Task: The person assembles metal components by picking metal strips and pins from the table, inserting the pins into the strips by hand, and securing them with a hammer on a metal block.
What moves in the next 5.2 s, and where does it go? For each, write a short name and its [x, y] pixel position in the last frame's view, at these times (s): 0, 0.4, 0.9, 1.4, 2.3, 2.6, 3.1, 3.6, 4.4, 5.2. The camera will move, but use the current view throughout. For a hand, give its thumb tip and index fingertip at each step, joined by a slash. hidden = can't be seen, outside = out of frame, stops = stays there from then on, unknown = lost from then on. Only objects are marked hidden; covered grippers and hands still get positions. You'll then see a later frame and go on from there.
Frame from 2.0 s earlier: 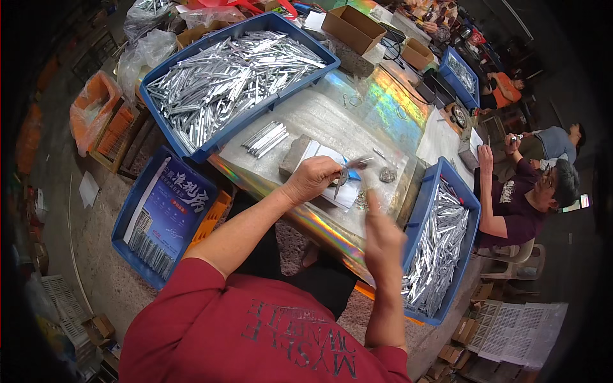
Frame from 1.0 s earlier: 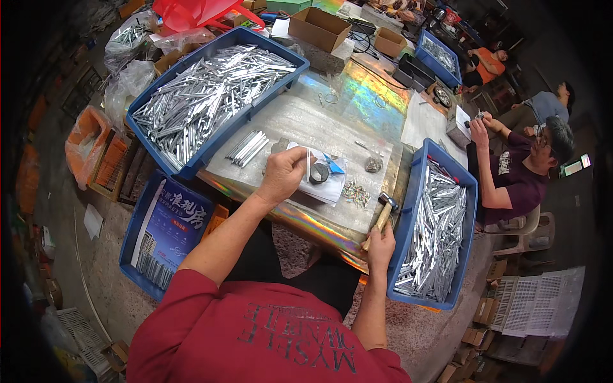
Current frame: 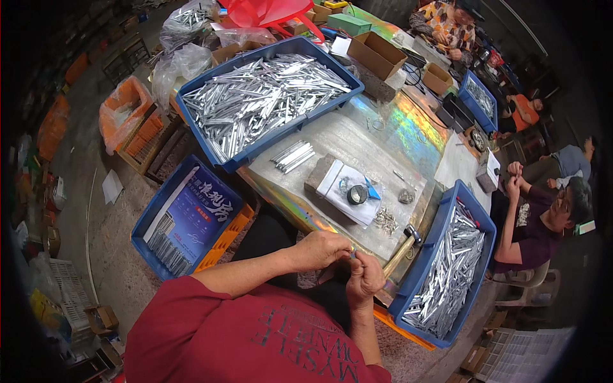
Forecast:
silver metal strip: hidden hidden hidden hidden [249, 124] [297, 172] [338, 235] [344, 236] hidden [333, 232]
left hand: [348, 253]/[347, 247] [339, 245]/[336, 241] [287, 157]/[282, 156] [287, 157]/[283, 157] [250, 117]/[249, 118] [294, 160]/[296, 159] [337, 227]/[338, 225] [341, 242]/[344, 239] unknown
right hand: [353, 257]/[359, 253] [370, 245]/[361, 243] [357, 254]/[351, 249] [354, 257]/[348, 253] [348, 260]/[342, 257] [346, 256]/[340, 252] [337, 254]/[329, 257] [337, 255]/[335, 258] [389, 234]/[390, 234] [390, 236]/[388, 235]

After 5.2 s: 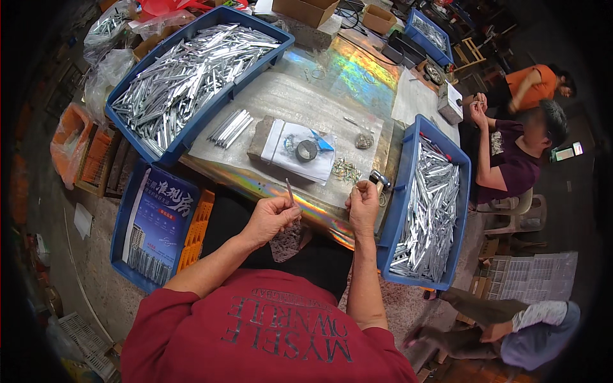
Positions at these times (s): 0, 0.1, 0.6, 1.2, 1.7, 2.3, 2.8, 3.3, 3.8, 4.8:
silver metal strip: [291, 197] [292, 197] [299, 199] [307, 200] [293, 193] [291, 194] [292, 197] [288, 194] stops
small metal pin: [355, 186] [354, 187] [344, 200] [315, 210] hidden hidden hidden hidden hidden hidden
left hand: [299, 208]/[298, 214] [299, 209]/[299, 215] [307, 209]/[306, 215] [314, 214]/[313, 219] [299, 200]/[301, 203] [299, 201]/[300, 203] [300, 204]/[302, 206] [295, 197]/[297, 200] stops
right hand: [356, 187]/[354, 186] [355, 188]/[352, 187] [352, 195]/[348, 200] [320, 212]/[315, 216] [317, 215]/[312, 221] [312, 216]/[308, 222] [314, 213]/[310, 222] stops

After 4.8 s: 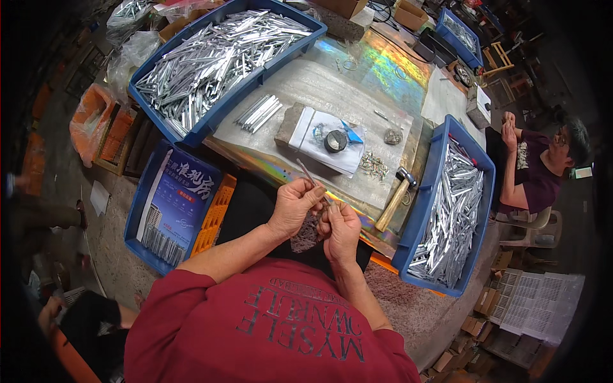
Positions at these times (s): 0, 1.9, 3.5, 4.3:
wooden-handled hammer: [397, 198] [397, 198] [398, 188] [368, 156]
silver metal strip: [312, 182] [323, 124] [336, 147] [338, 150]
left hand: [322, 188]/[323, 191] [330, 127]/[329, 129] [335, 135]/[334, 133] [338, 137]/[337, 134]
right hand: [336, 202]/[332, 209] [340, 214]/[334, 214] [382, 193]/[397, 181] [367, 192]/[383, 163]

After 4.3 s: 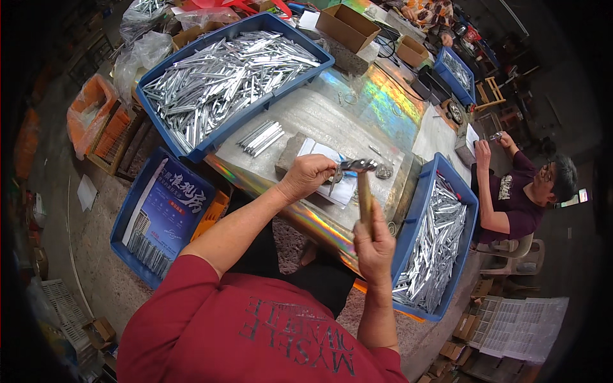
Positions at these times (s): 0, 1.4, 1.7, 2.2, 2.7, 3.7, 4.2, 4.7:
wooden-handled hammer: [364, 191] [387, 219] [385, 223] [385, 222] [385, 223] [378, 228] stops
silver metal strip: [333, 182] [331, 180] [329, 177] [324, 171] [321, 157] [309, 189] [312, 194] [313, 195]
right hand: [359, 223]/[375, 198] [384, 229]/[388, 218] [380, 231]/[382, 222] [373, 233]/[382, 226] [373, 233]/[382, 227] [358, 233]/[358, 228] [336, 222]/[340, 212] [334, 221]/[337, 214]

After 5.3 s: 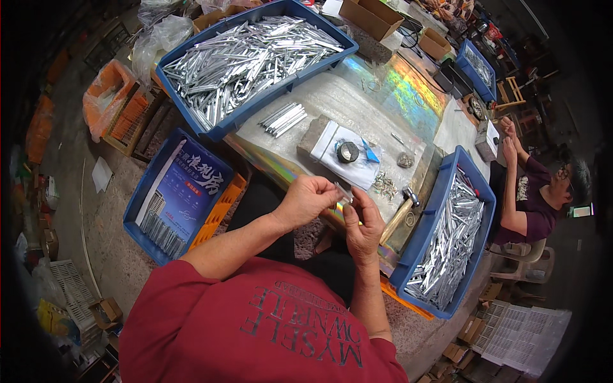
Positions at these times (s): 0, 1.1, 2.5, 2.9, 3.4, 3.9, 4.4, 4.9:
silver metal strip: hidden hidden hidden [235, 96] [251, 92] [329, 197] [340, 217] [334, 215]
left hand: [341, 191]/[337, 198] [326, 188]/[323, 185] [237, 111]/[228, 104] [227, 103]/[226, 99] [248, 84]/[245, 84] [330, 188]/[328, 185] [330, 207]/[339, 204] [329, 216]/[331, 211]
right hand: [349, 204]/[355, 192] [359, 203]/[356, 196] [350, 224]/[345, 220] [348, 226]/[343, 222] [348, 228]/[344, 223] [339, 221]/[332, 218] [347, 228]/[342, 234] [392, 207]/[394, 206]

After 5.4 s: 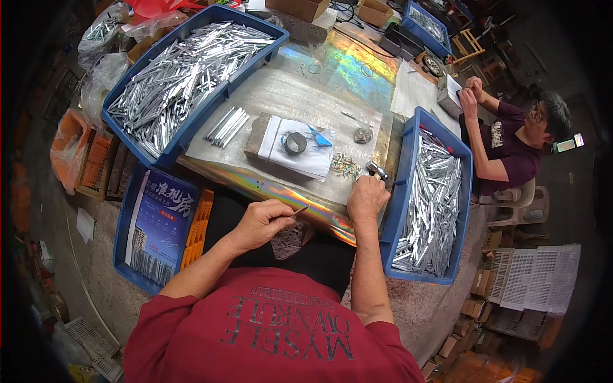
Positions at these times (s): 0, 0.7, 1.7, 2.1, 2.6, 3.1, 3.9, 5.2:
silver metal strip: [295, 213] [297, 207] [296, 209] [291, 205] [289, 190] [289, 192] [290, 195] [279, 126]
small metal pin: hidden hidden hidden [343, 181] [326, 194] [311, 201] hidden hidden
left hand: [292, 221]/[291, 214] [293, 219]/[293, 217] [293, 220]/[293, 218] [291, 215]/[293, 213] [296, 200]/[297, 202] [293, 196]/[294, 200] [297, 202]/[296, 204] [287, 129]/[285, 133]
right hand: [361, 186]/[361, 185] [360, 178]/[361, 181] [346, 184]/[349, 184] [344, 184]/[347, 184] [331, 199]/[328, 193] [308, 214]/[312, 201] [310, 213]/[318, 199] [317, 215]/[316, 203]

